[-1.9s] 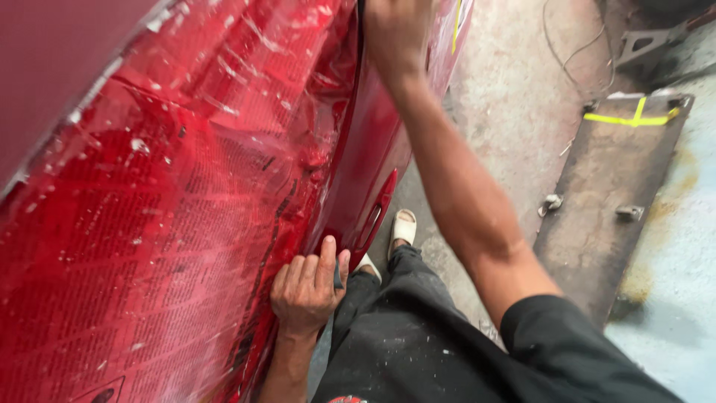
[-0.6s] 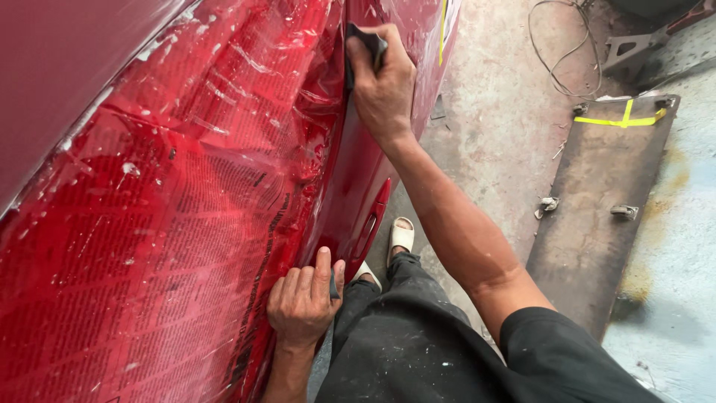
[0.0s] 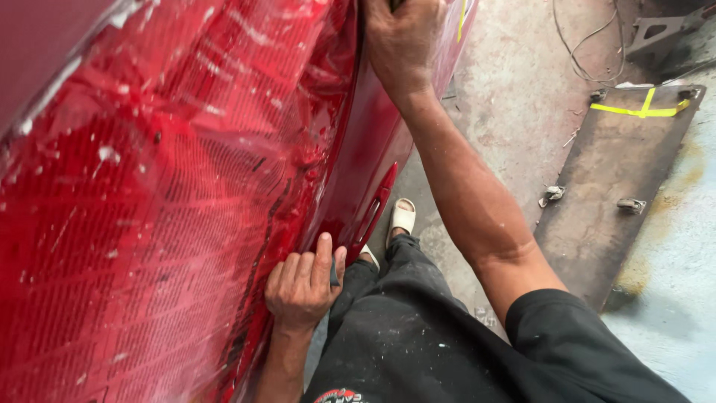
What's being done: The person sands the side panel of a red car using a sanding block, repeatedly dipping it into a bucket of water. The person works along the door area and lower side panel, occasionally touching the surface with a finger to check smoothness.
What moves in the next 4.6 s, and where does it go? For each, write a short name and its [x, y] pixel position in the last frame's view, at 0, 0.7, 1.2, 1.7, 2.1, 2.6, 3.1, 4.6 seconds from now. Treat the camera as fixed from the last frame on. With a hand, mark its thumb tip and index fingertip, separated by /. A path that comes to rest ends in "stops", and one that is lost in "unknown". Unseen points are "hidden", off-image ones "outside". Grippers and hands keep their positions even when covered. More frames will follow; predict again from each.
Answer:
yellow sanding block wrapped in gray sandpaper: [392, 4] [392, 35] outside outside [413, 24] [354, 68] [335, 139] [278, 240]
small flat dark rubber squeegee: [335, 273] [338, 271] [341, 272] [334, 264] [384, 141] [355, 175] [360, 282] [456, 329]
left hand: [340, 246]/[322, 232] [344, 244]/[326, 231] [345, 244]/[328, 231] [339, 233]/[318, 222] [377, 121]/[334, 100] [339, 158]/[304, 156] [352, 265]/[315, 280] [429, 337]/[428, 342]
right hand: outside/[380, 12] [368, 30]/[383, 33] [382, 14]/[395, 12] outside [391, 28]/[393, 17] [345, 61]/[334, 53] [329, 127]/[322, 124] [276, 226]/[259, 243]

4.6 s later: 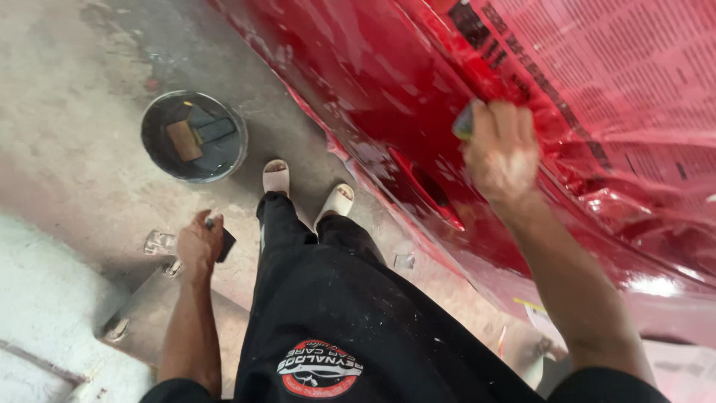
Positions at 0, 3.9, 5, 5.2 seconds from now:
yellow sanding block wrapped in gray sandpaper: [467, 122] hidden outside outside
small flat dark rubber squeegee: [223, 242] [158, 253] [137, 237] [129, 209]
left hand: [222, 210]/[208, 204] [142, 221]/[138, 223] [128, 204]/[124, 202] [122, 176]/[114, 172]

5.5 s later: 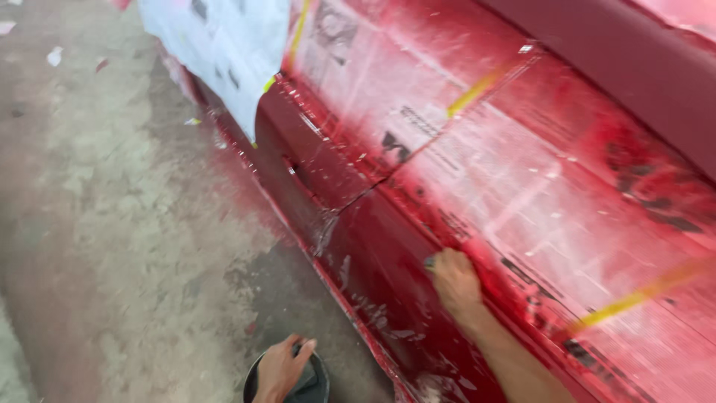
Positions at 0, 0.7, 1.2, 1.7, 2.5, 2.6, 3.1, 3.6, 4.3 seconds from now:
yellow sanding block wrapped in gray sandpaper: [432, 263] [489, 337] [520, 371] [520, 399] outside outside outside outside outside
small flat dark rubber squeegee: [298, 350] [449, 320] [457, 333] [469, 356] [472, 365] [477, 366] [489, 381] [441, 331] [476, 395]
left hand: [315, 339]/[304, 342] [449, 313]/[462, 287] [455, 323]/[473, 301] [473, 337]/[495, 327] [478, 341]/[496, 341] [484, 345]/[501, 343] [495, 362]/[520, 359] [444, 320]/[464, 316] [494, 391]/[505, 389]
right hand: [445, 274]/[445, 269] [503, 351]/[502, 336] [532, 388]/[530, 366] outside/[535, 395] outside outside outside outside outside

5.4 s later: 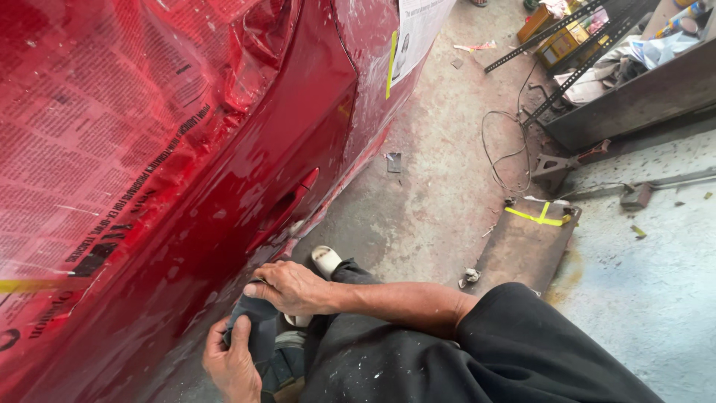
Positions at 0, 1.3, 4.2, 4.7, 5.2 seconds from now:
yellow sanding block wrapped in gray sandpaper: [257, 305] [302, 308] hidden hidden [298, 375]
small flat dark rubber squeegee: [229, 336] [282, 335] hidden hidden hidden
left hand: [242, 319]/[237, 317] [290, 314]/[285, 313] [293, 355]/[286, 353] unknown
right hand: [247, 291]/[256, 283] [332, 305]/[286, 287] unknown

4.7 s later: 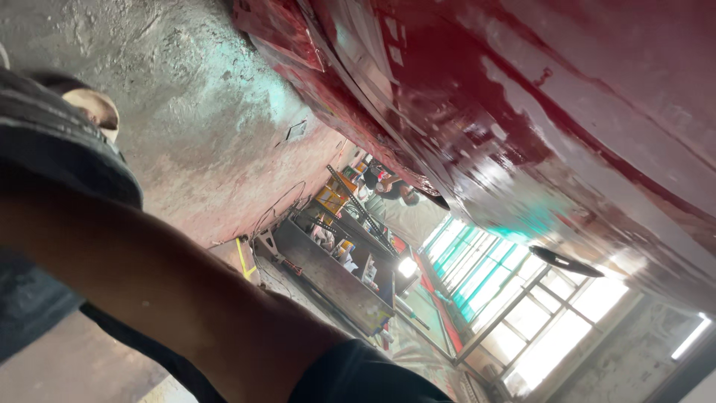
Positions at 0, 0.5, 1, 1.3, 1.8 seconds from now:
yellow sanding block wrapped in gray sandpaper: hidden outside [291, 337] [369, 349] [425, 350]

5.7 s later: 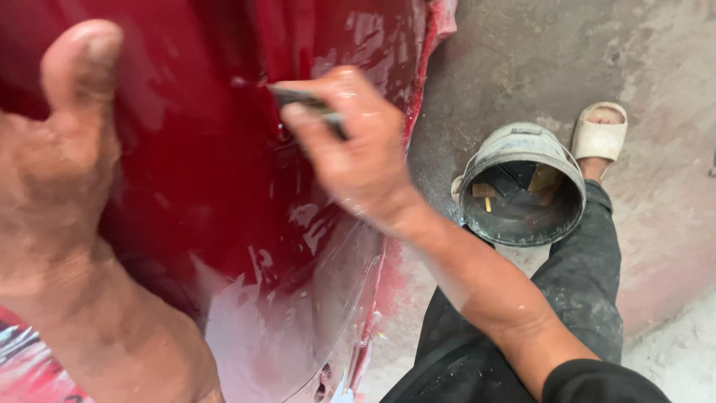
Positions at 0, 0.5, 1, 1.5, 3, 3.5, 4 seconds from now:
yellow sanding block wrapped in gray sandpaper: [310, 109] [349, 59] [319, 49] hidden outside outside outside
right hand: [293, 100]/[292, 85] [324, 45]/[334, 38] [294, 79]/[320, 24] unknown

